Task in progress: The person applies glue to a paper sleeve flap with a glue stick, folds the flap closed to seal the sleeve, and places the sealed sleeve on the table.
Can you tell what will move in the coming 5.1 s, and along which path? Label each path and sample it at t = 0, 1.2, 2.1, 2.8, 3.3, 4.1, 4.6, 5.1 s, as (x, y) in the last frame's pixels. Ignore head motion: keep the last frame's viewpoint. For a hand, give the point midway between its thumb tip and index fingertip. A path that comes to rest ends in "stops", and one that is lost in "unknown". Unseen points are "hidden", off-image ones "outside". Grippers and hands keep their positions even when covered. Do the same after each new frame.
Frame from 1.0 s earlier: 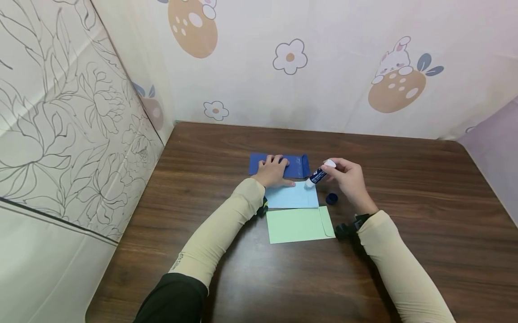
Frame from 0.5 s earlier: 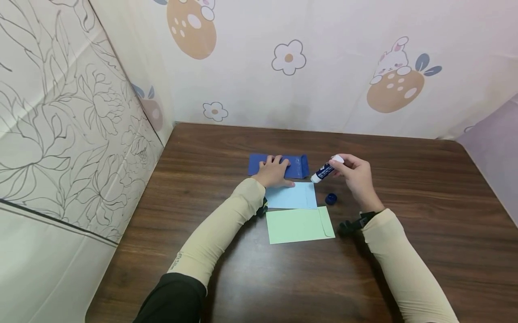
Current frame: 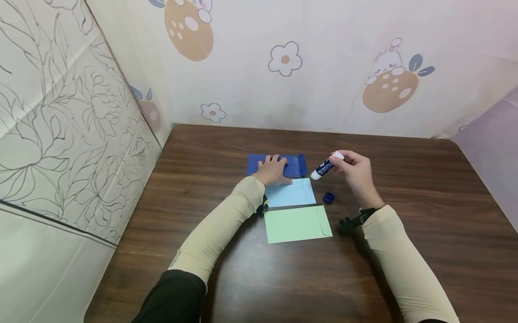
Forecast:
left hand: (299, 172) (319, 162) (313, 166) (307, 165) (308, 165) (307, 168) stops

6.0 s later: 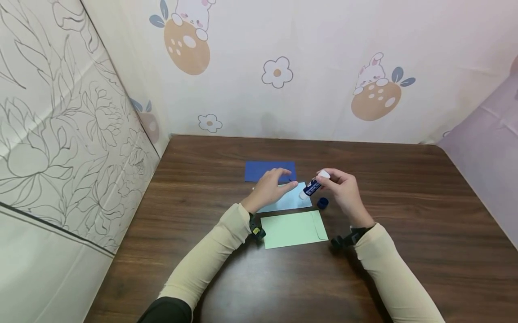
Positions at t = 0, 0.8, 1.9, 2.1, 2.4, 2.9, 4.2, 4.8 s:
blue and white glue stick: (314, 186) (307, 190) (305, 191) (305, 191) (303, 190) (299, 189) stops
left hand: (302, 179) (304, 191) (309, 199) (308, 199) (306, 197) (303, 194) (306, 187) (309, 187)
right hand: (326, 176) (320, 182) (319, 183) (319, 184) (318, 184) (318, 188) (309, 202) (307, 202)

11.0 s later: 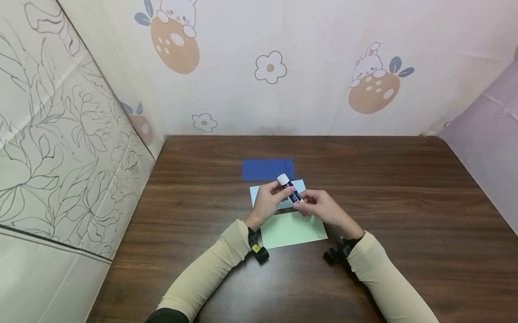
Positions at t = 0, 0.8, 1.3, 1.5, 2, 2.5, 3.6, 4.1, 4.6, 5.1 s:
blue and white glue stick: (291, 189) (292, 187) (292, 187) (292, 186) (293, 185) (297, 185) (297, 185) (294, 192) (295, 190) (302, 182)
right hand: (303, 205) (304, 199) (304, 197) (304, 196) (308, 194) (310, 193) (310, 194) (309, 196) (309, 195) (317, 188)

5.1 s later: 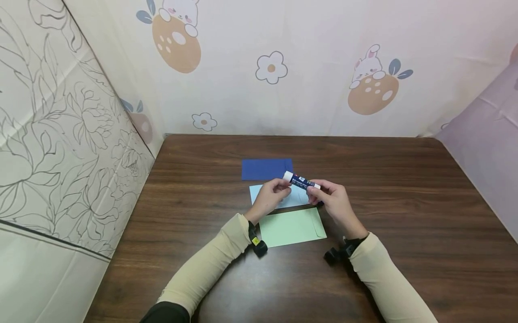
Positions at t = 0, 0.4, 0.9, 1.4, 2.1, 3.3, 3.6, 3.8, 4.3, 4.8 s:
blue and white glue stick: (302, 181) (310, 174) (314, 174) (313, 174) (314, 173) (313, 175) stops
dark blue glue stick cap: hidden (321, 201) (321, 201) (316, 197) (312, 192) (299, 186) (290, 184) (288, 183) (284, 181) (284, 178)
left hand: (299, 189) (309, 188) (328, 195) (333, 199) (332, 194) (312, 187) (306, 184) (303, 183) (299, 181) (297, 179)
right hand: (317, 187) (326, 180) (330, 178) (329, 179) (330, 178) (329, 180) (329, 181) stops

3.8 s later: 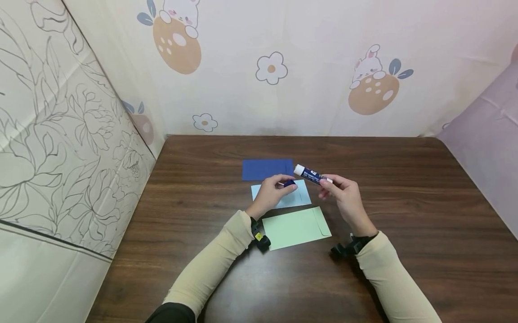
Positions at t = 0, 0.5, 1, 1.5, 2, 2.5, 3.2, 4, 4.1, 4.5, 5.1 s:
blue and white glue stick: (312, 176) (313, 177) (311, 178) (308, 181) (306, 184) (305, 185) stops
right hand: (329, 181) (329, 182) (327, 183) (324, 186) (322, 188) (321, 188) (320, 189) stops

